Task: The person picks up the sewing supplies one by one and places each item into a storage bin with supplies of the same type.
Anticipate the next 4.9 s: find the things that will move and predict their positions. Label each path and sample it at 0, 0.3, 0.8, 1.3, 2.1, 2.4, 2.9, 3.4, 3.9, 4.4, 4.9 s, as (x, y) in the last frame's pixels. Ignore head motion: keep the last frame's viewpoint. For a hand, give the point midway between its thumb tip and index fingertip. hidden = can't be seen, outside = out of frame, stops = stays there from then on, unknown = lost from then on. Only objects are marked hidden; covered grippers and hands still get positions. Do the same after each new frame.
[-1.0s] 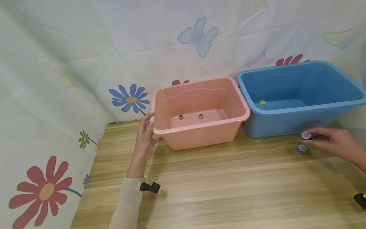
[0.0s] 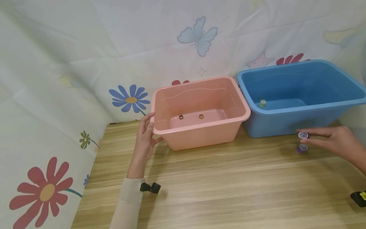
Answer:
dark purple thread spool: (303, 136) (302, 134) (301, 133) (302, 130) (305, 118) (306, 112) (306, 105) (305, 98) (299, 93) (294, 86) (288, 78)
right hand: (295, 136) (294, 135) (292, 134) (294, 130) (296, 119) (297, 113) (295, 106) (294, 100) (289, 95) (285, 89) (280, 80)

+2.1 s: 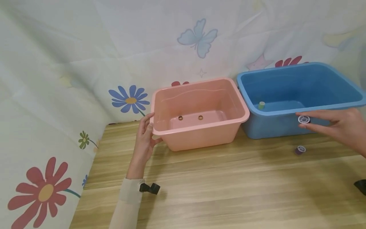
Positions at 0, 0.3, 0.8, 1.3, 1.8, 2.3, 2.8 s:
dark purple thread spool: (304, 120) (305, 114) (305, 107) (303, 100) (297, 95) (293, 88) (287, 80)
right hand: (295, 121) (295, 115) (294, 108) (293, 102) (288, 97) (283, 91) (279, 82)

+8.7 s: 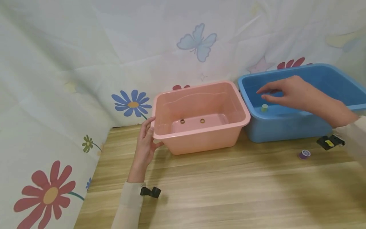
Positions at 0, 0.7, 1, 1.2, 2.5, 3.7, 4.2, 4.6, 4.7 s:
right hand: (255, 98) (266, 109) (275, 116) (280, 120) (295, 146) (297, 153) stops

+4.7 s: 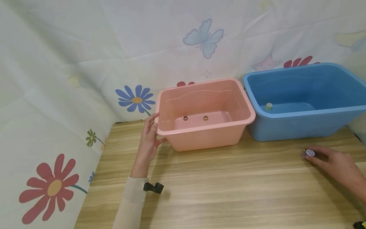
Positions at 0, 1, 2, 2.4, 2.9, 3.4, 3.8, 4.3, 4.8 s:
light purple thread spool: (309, 154) (312, 153) (308, 150) (302, 147) (295, 143) (296, 138) (297, 133) (300, 126) (306, 118)
right hand: (300, 152) (301, 152) (298, 150) (293, 146) (286, 142) (287, 139) (288, 134) (291, 127) (296, 119)

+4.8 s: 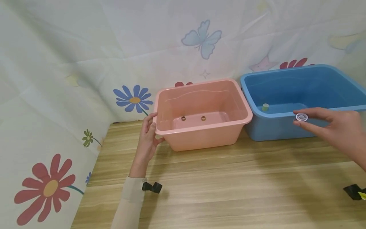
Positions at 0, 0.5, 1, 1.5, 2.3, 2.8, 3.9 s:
light purple thread spool: (301, 118) (302, 112) (304, 103) (303, 97) (301, 87) (299, 86) (289, 81)
right hand: (292, 119) (292, 113) (294, 105) (292, 100) (291, 91) (291, 92) (279, 84)

